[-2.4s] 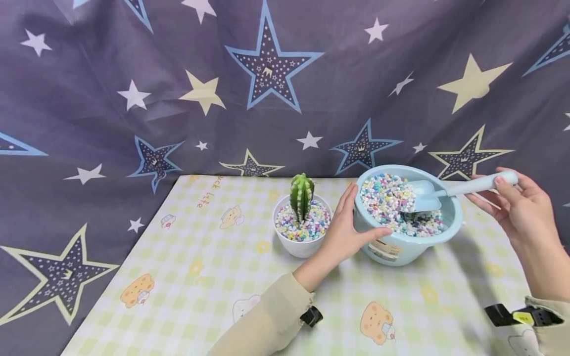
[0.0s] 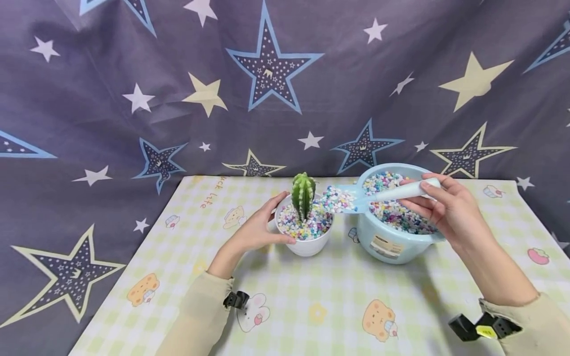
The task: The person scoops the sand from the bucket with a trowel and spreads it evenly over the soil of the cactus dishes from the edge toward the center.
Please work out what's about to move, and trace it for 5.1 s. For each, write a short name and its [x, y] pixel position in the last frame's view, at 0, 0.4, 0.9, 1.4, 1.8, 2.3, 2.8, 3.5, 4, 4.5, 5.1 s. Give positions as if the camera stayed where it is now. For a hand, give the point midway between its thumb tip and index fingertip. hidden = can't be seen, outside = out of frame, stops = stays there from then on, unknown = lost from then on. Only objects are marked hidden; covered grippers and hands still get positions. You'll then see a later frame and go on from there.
light blue plastic trowel: [378, 197] [373, 200] [369, 201] [365, 204] [363, 204] [359, 205] [355, 207] [352, 209] [345, 210] [341, 210] [338, 210]
right hand: [412, 180] [399, 182] [392, 181] [387, 182] [383, 182] [379, 183] [374, 187] [369, 189] [362, 190] [356, 189] [352, 188]

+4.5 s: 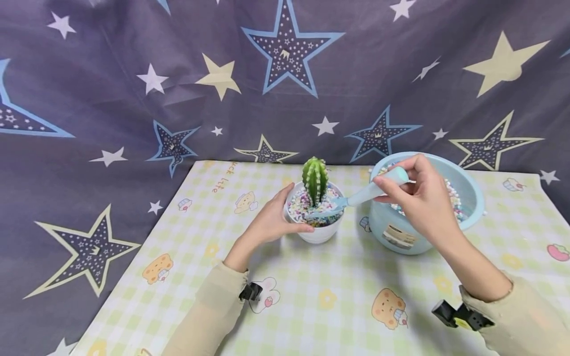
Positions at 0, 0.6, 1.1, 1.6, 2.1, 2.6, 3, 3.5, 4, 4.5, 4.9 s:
light blue plastic trowel: [358, 198] [354, 198] [352, 196] [347, 195] [357, 195] [387, 194] [453, 179] [503, 187] [471, 198] [466, 198] [476, 197]
left hand: [295, 203] [295, 204] [294, 203] [294, 204] [294, 203] [286, 180] [330, 192] [382, 190] stops
right hand: [374, 177] [370, 176] [368, 174] [368, 172] [379, 171] [419, 166] [500, 155] [539, 154] [492, 185] [483, 182] [501, 189]

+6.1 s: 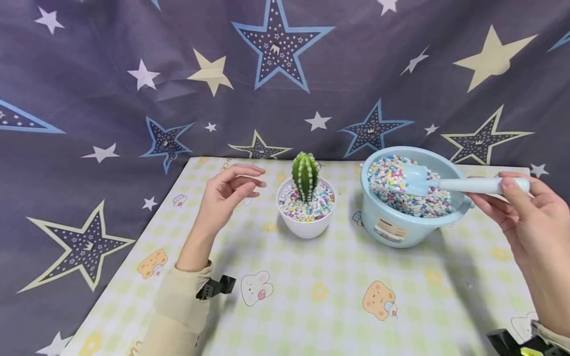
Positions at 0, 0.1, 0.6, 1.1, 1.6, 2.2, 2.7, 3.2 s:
light blue plastic trowel: [452, 185] [446, 184] [402, 187] [376, 194] [370, 196] [364, 193] [355, 192] [344, 191]
left hand: [255, 184] [257, 183] [281, 195] [285, 196] [285, 200] stops
right hand: [489, 179] [483, 179] [437, 178] [407, 180] [395, 180] [384, 174] [372, 172] [357, 168]

